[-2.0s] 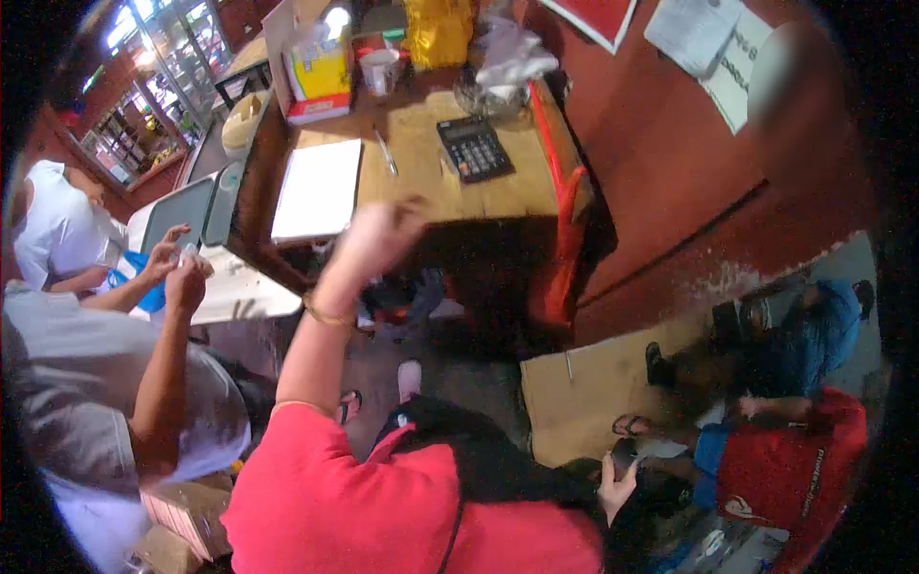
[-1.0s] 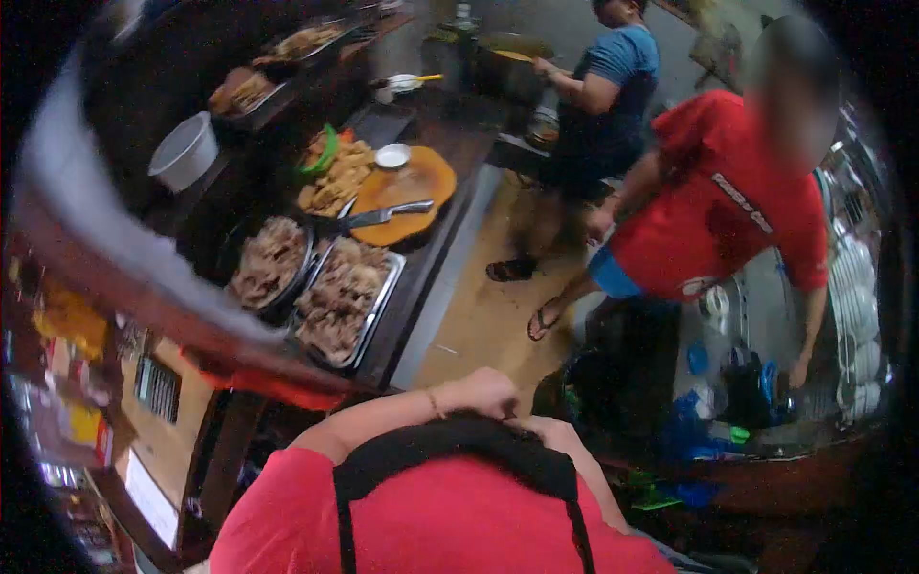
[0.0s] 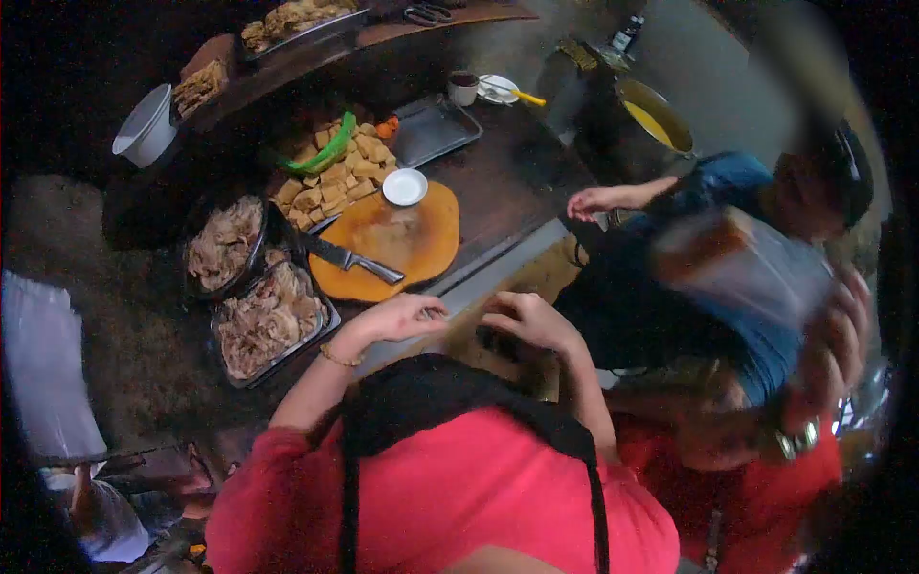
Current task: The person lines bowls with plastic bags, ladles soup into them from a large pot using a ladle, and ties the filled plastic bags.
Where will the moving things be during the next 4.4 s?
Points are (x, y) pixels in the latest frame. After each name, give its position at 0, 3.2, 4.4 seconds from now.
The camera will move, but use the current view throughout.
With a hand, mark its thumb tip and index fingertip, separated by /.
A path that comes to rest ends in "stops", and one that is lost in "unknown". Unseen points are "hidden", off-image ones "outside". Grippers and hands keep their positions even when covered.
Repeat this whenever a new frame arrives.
left hand: (439, 324)/(444, 309) (512, 148)/(504, 152) (563, 31)/(559, 33)
right hand: (491, 314)/(496, 306) outside (678, 54)/(666, 56)

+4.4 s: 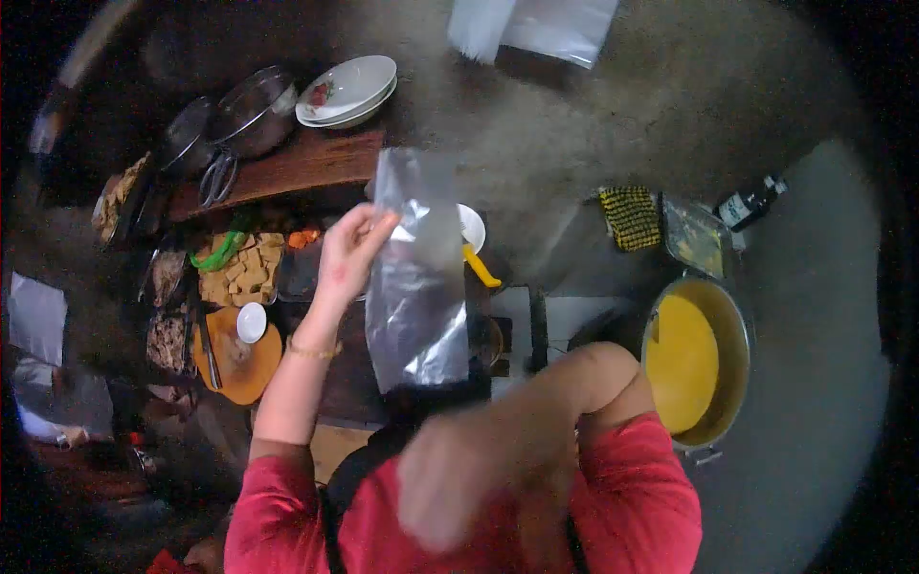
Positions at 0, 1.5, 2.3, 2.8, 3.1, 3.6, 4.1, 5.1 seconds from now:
clear plastic bag: (418, 273) (384, 286) (361, 266) (361, 246) (411, 256) (408, 276) (429, 264) (481, 286)
white bowl with red flower print: (346, 88) (346, 88) (342, 80) (405, 221) (426, 264) (410, 279) (428, 277) (477, 292)
long metal ladle: (656, 324) (656, 324) (656, 324) (656, 324) (656, 324) (656, 324) (656, 324) (670, 298)
left hand: (393, 218)/(394, 216) (354, 309)/(343, 311) (338, 299)/(320, 247) (385, 267)/(356, 212) (438, 322)/(469, 273) (403, 300)/(407, 291) (429, 305)/(428, 286) (450, 268)/(459, 276)
right hand: (505, 560)/(480, 516) (430, 255)/(444, 256) (379, 67)/(389, 57) (457, 228)/(470, 199) (471, 264)/(475, 235) (434, 300)/(438, 291) (380, 321)/(381, 303) (658, 286)/(675, 286)

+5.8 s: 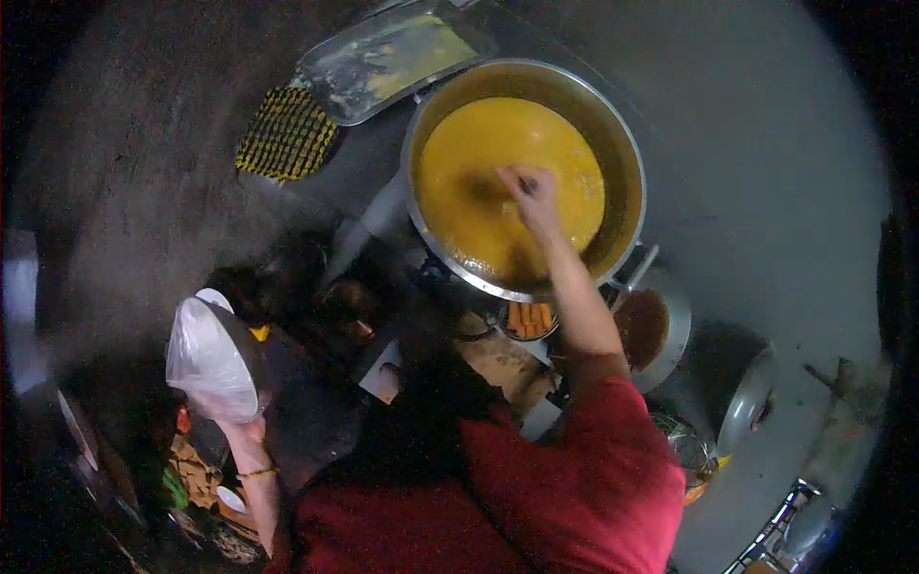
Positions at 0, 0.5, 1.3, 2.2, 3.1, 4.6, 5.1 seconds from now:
clear plastic bag: (205, 359) (223, 323) (226, 385) (260, 451) (243, 382) (247, 506) (245, 496)
white bowl with red flower print: (218, 359) (231, 320) (234, 383) (257, 445) (255, 377) (242, 502) (241, 492)
long metal ladle: (523, 185) (613, 125) (477, 371) (487, 345) (552, 198) hidden hidden
left hand: (193, 385)/(212, 359) (209, 352)/(230, 337) (208, 414)/(221, 388) (219, 468)/(239, 427) (214, 410)/(240, 376) (241, 540)/(234, 493) (240, 534)/(231, 483)
right hand: (495, 172)/(501, 174) (691, 79)/(676, 104) (436, 343)/(469, 375) (447, 353)/(469, 347) (662, 149)/(651, 166) (341, 220)/(370, 207) (316, 249)/(341, 232)

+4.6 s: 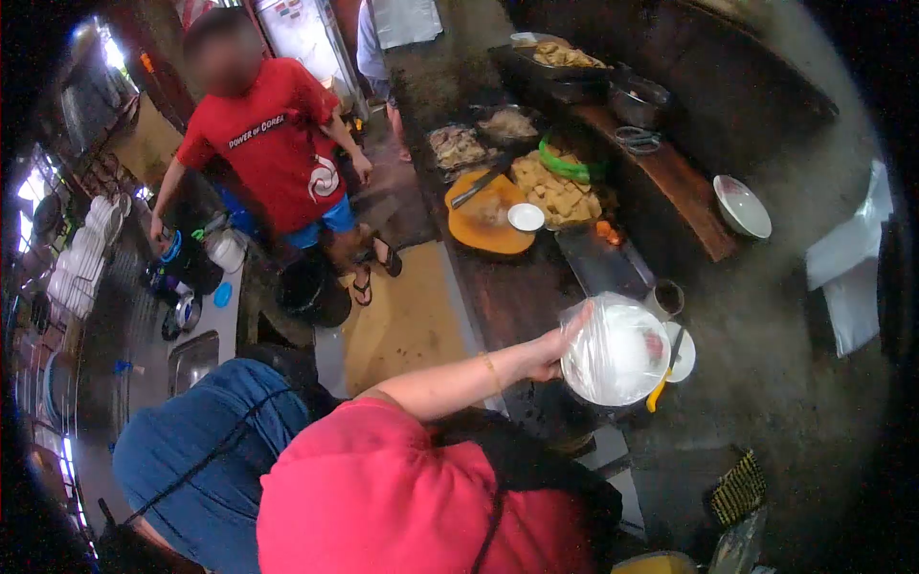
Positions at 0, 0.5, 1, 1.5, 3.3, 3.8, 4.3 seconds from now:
clear plastic bag: (606, 349) (613, 355) (600, 349) (585, 343) hidden (572, 316) (653, 354)
white bowl with red flower print: (616, 352) (622, 359) (610, 352) (596, 345) hidden (582, 318) (655, 363)
right hand: (715, 572)/outside (714, 555)/(705, 561) (719, 533)/(712, 539) (719, 519)/(713, 524) unknown

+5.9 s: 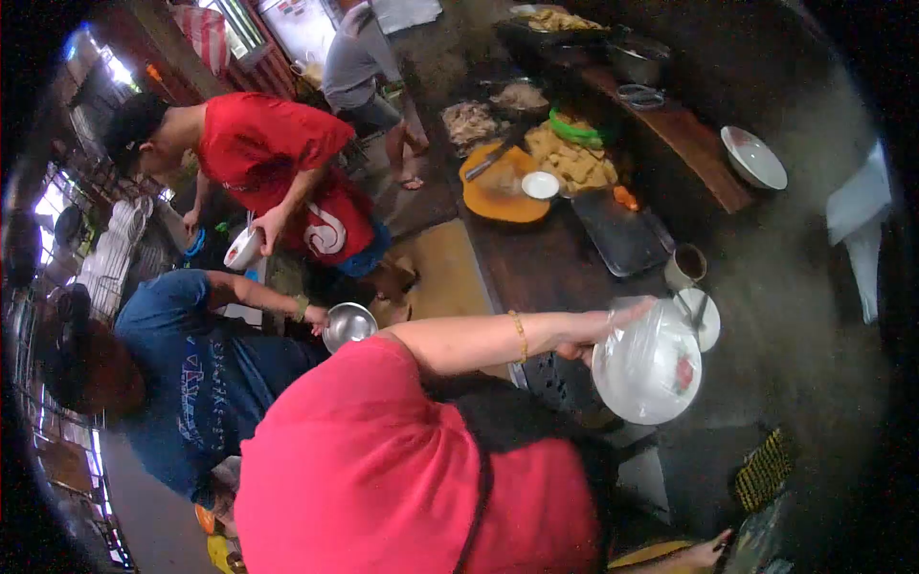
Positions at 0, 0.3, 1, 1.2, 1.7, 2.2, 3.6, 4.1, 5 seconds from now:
clear plastic bag: (640, 359) (674, 402) (685, 427) (689, 440) (648, 457) (690, 431) (691, 539) outside outside
white bowl with red flower print: (648, 369) (679, 410) (682, 435) (685, 448) (648, 464) (686, 439) (688, 544) outside outside
left hand: (642, 299)/(650, 330) (695, 340)/(692, 380) (714, 401)/(695, 413) (716, 412)/(698, 424) (688, 419)/(666, 431) (712, 407)/(704, 419) (723, 521)/(701, 523) outside/(661, 570) (710, 556)/(695, 560)

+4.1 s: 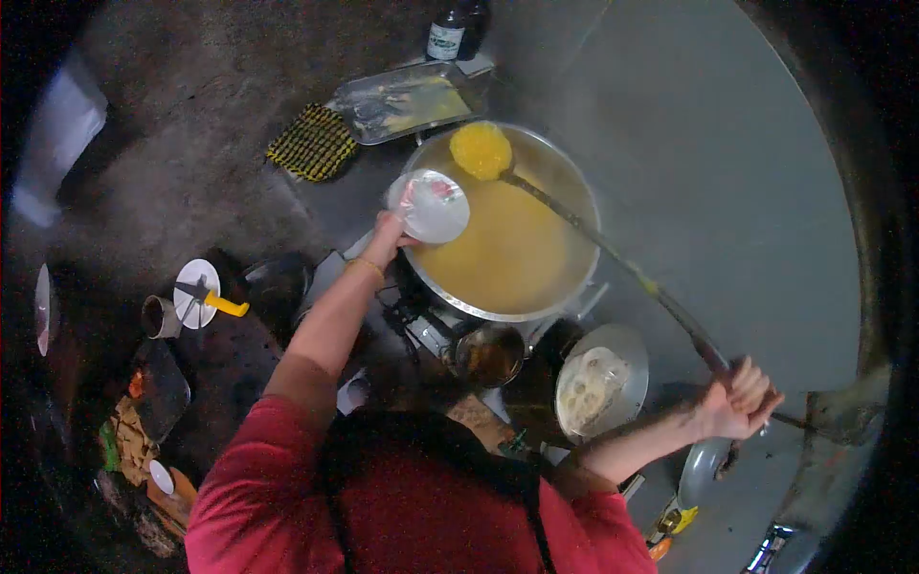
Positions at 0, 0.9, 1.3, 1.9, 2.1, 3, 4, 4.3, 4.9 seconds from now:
clear plastic bag: (425, 205) (406, 180) (401, 209) (455, 188) (443, 178) (445, 201) (243, 335) (197, 395) (164, 412)
white bowl with red flower print: (432, 207) (413, 179) (408, 209) (461, 188) (450, 177) (450, 200) (245, 331) (198, 393) (166, 411)
long metal ladle: (603, 244) (557, 270) (596, 261) (663, 264) (636, 272) (628, 257) (440, 246) (401, 260) (401, 260)
left hand: (409, 186)/(414, 204) (371, 165)/(390, 173) (378, 187)/(389, 206) (424, 171)/(440, 184) (404, 160)/(422, 167) (415, 185)/(435, 195) (206, 330)/(222, 309) (170, 402)/(181, 388) (144, 425)/(156, 413)
right hand: (779, 395)/(754, 406) (669, 288)/(646, 314) (758, 369)/(727, 387) (780, 450)/(752, 453) (757, 420)/(727, 419) (792, 413)/(761, 426) (394, 273)/(419, 266) (183, 295)/(187, 274) (159, 315)/(163, 311)

